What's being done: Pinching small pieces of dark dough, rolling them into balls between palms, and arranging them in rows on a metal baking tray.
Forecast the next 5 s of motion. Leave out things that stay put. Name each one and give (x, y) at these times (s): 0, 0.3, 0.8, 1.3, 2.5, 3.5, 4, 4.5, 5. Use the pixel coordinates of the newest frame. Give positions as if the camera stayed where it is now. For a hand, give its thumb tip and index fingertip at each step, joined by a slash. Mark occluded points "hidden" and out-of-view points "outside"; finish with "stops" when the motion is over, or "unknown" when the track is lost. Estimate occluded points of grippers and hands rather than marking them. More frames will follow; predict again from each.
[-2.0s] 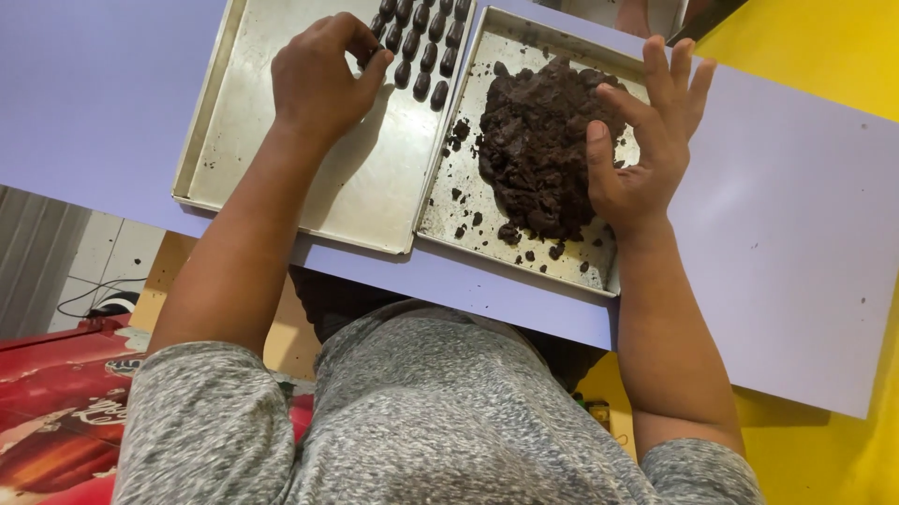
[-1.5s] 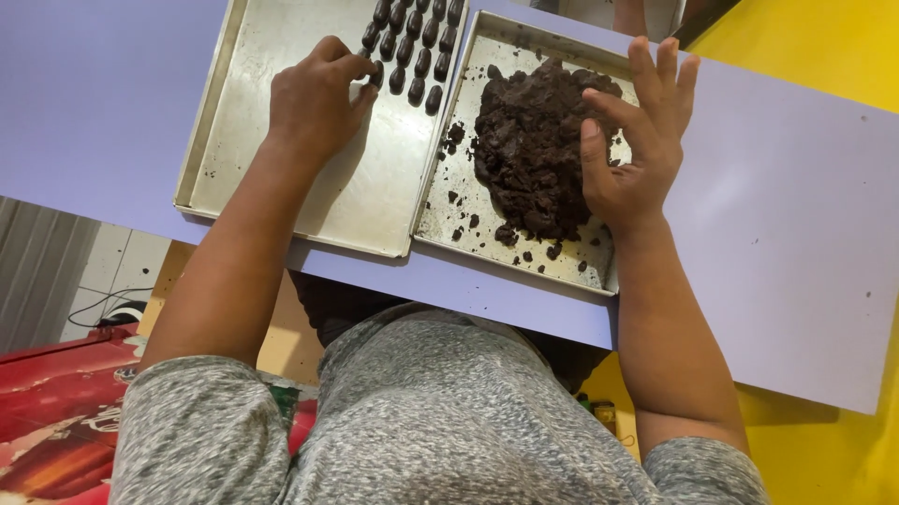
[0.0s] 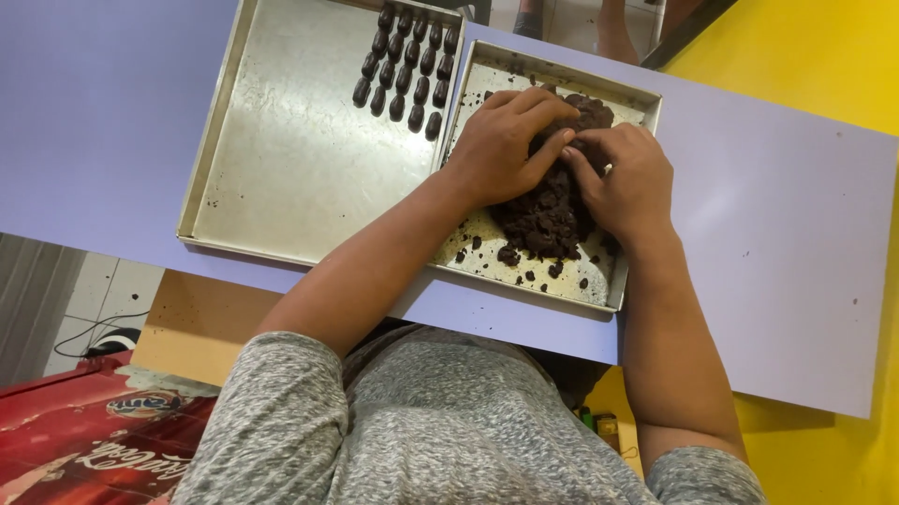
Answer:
small lump of dark dough: (577, 143) (578, 140) (593, 140) (590, 134) (594, 131) (595, 138) (592, 137) (594, 140) (585, 142)
left hand: (569, 132)/(573, 115) (564, 153)/(585, 124) (582, 158)/(589, 129) (576, 147)/(593, 118) (575, 145)/(585, 115) (579, 151)/(591, 119) (577, 142)/(575, 128) (577, 151)/(588, 124) (574, 116)/(587, 120)
right hand: (566, 149)/(578, 142) (581, 137)/(585, 142) (610, 134)/(588, 146) (608, 133)/(590, 153) (592, 143)/(596, 129) (604, 147)/(590, 133) (586, 149)/(598, 124) (600, 151)/(599, 127) (587, 150)/(592, 130)

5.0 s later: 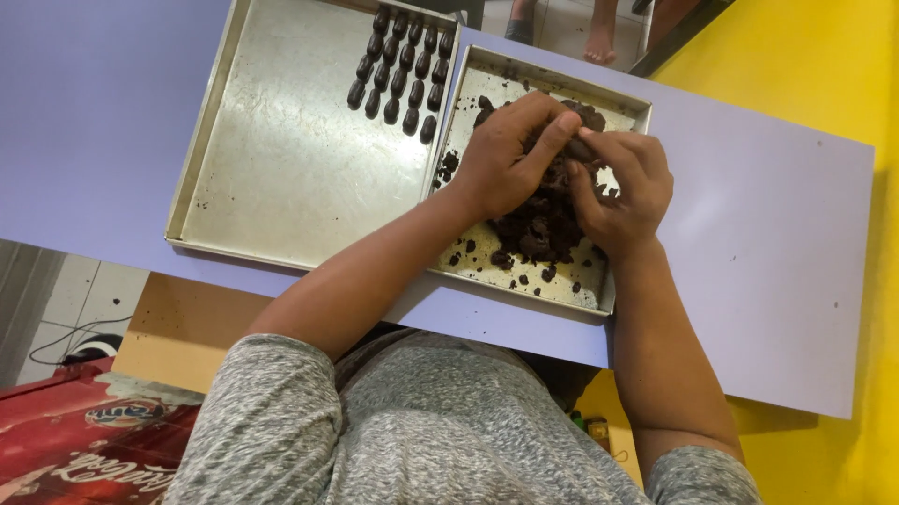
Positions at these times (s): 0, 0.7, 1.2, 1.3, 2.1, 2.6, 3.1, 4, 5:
left hand: (568, 124)/(581, 128) (506, 79)/(577, 73) (580, 136)/(609, 139) (585, 140)/(601, 151) (585, 135)/(587, 122) stops
right hand: (580, 157)/(586, 138) (521, 203)/(538, 132) (578, 153)/(590, 107) (577, 151)/(592, 110) (584, 145)/(594, 133) (585, 148)/(595, 139) (590, 152)/(606, 128) (596, 145)/(597, 136) (600, 153)/(590, 159)

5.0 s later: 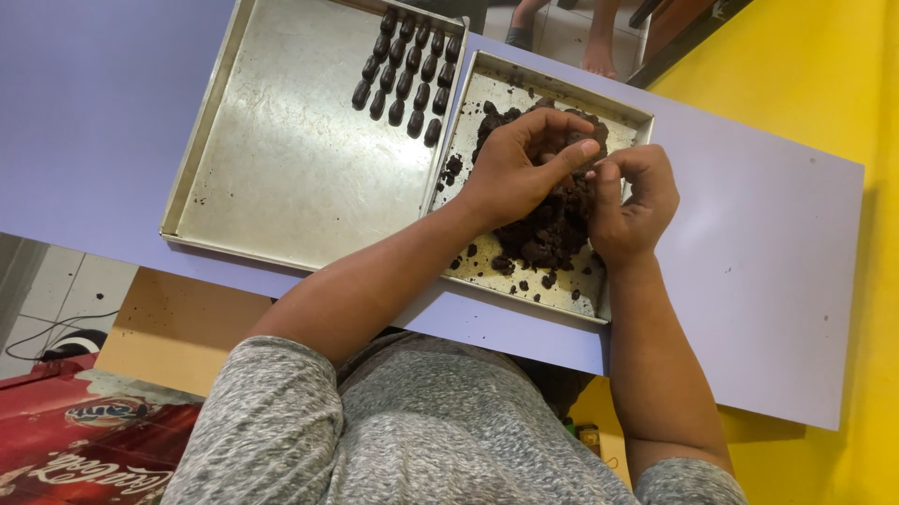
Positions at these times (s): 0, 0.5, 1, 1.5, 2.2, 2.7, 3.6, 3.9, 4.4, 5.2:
small lump of dark dough: (591, 163) (591, 164) (586, 164) (554, 177) hidden hidden (596, 190) (575, 181) (542, 167) hidden
left hand: (588, 143)/(590, 127) (588, 143)/(591, 126) (587, 141)/(591, 126) (567, 126)/(600, 92) (498, 73)/(530, 57) (537, 99)/(559, 101) (598, 172)/(599, 153) (570, 117)/(598, 123) (486, 85)/(574, 72) (465, 78)/(561, 66)
right hand: (608, 159)/(598, 165) (604, 157)/(601, 161) (596, 155)/(598, 149) (558, 180)/(559, 171) (514, 205)/(523, 205) (550, 199)/(544, 211) (615, 181)/(608, 152) (573, 171)/(588, 153) (540, 200)/(551, 143) (511, 227)/(509, 171)

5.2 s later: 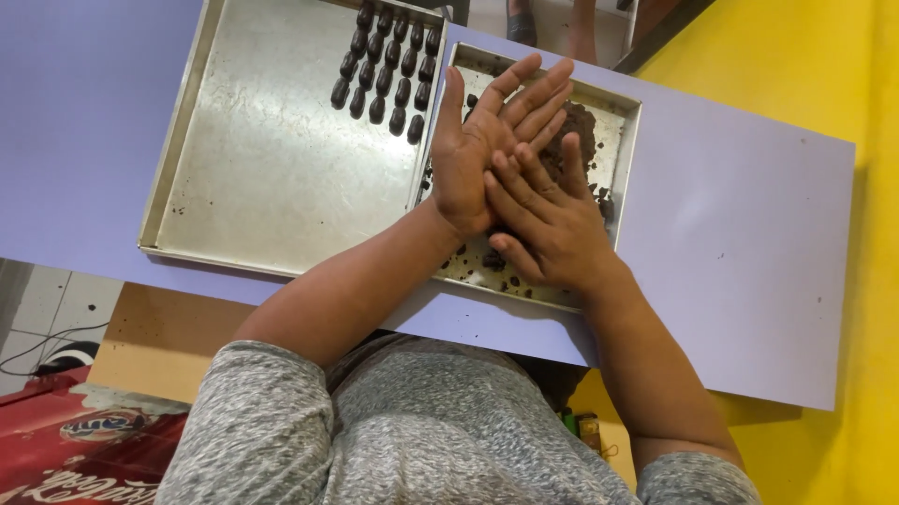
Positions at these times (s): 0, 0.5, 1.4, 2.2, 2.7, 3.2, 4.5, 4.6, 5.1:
left hand: (443, 73)/(542, 58) (431, 70)/(535, 53) (454, 74)/(553, 67) (417, 70)/(524, 39) (427, 77)/(544, 43) (425, 76)/(541, 45) (430, 71)/(544, 49) stops
right hand: (497, 225)/(493, 168) (497, 230)/(491, 171) (491, 230)/(495, 162) (491, 231)/(492, 162) (508, 205)/(520, 141) (503, 209)/(513, 149) (500, 221)/(502, 160) (496, 226)/(495, 166) (501, 211)/(506, 150)

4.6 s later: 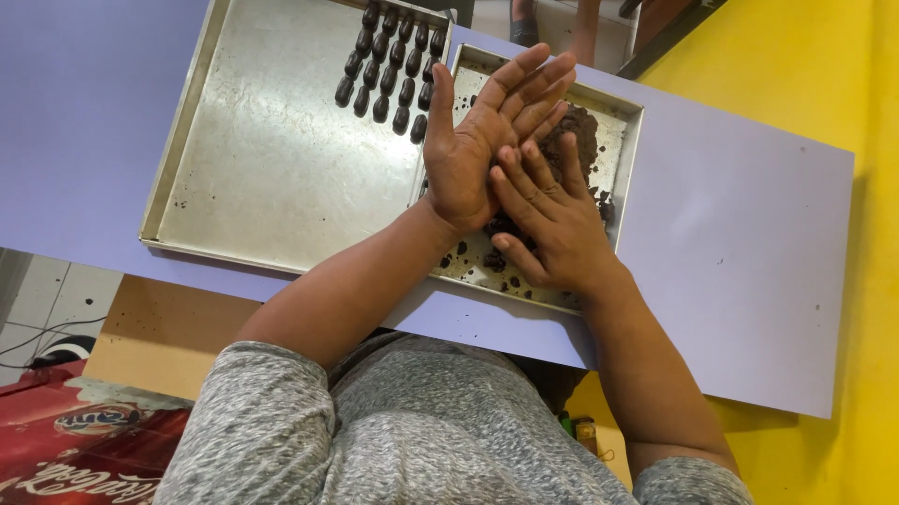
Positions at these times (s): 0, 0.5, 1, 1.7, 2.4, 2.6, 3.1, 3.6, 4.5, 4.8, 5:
small lump of dark dough: hidden (502, 157) (512, 149) (516, 150) (510, 153) (501, 159) (507, 155) (506, 158) (513, 177) stops
left hand: (436, 72)/(550, 51) (438, 71)/(546, 52) (439, 75)/(546, 53) (442, 74)/(551, 55) (443, 73)/(550, 55) (439, 72)/(548, 54) (440, 74)/(548, 56) (441, 74)/(548, 55) (500, 77)/(585, 106) (503, 78)/(586, 108) (490, 74)/(579, 101)
right hand: (499, 227)/(499, 166) (504, 211)/(510, 151) (511, 204)/(522, 139) (513, 203)/(530, 136) (510, 205)/(524, 140) (501, 216)/(512, 149) (505, 213)/(522, 144) (500, 222)/(517, 148) (518, 186)/(514, 153) (517, 184)/(517, 162) (513, 193)/(510, 162)

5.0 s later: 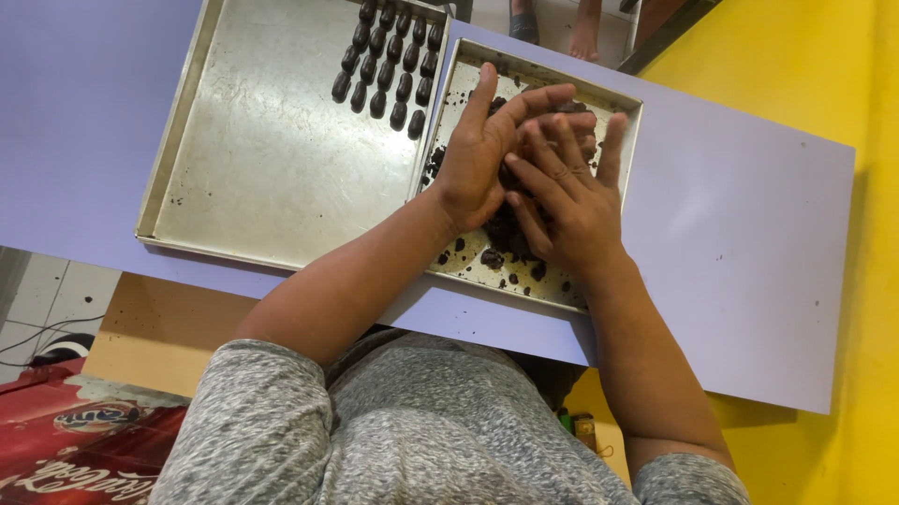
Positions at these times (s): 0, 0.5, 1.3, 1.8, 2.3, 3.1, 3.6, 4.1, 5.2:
small lump of dark dough: (507, 175) (494, 170) (497, 165) (494, 162) (500, 163) (512, 176) (494, 166) (503, 160) (492, 166)
left hand: (485, 69)/(576, 95) (458, 64)/(561, 76) (444, 65)/(551, 66) (427, 66)/(538, 58) (447, 64)/(550, 67) (479, 70)/(575, 96) (448, 63)/(551, 71) stops
right hand: (509, 189)/(506, 158) (499, 207)/(504, 148) (500, 210)/(504, 150) (498, 210)/(502, 147) (508, 194)/(507, 145) (514, 181)/(516, 156) (495, 208)/(497, 150) (499, 200)/(508, 140) (495, 215)/(497, 153)

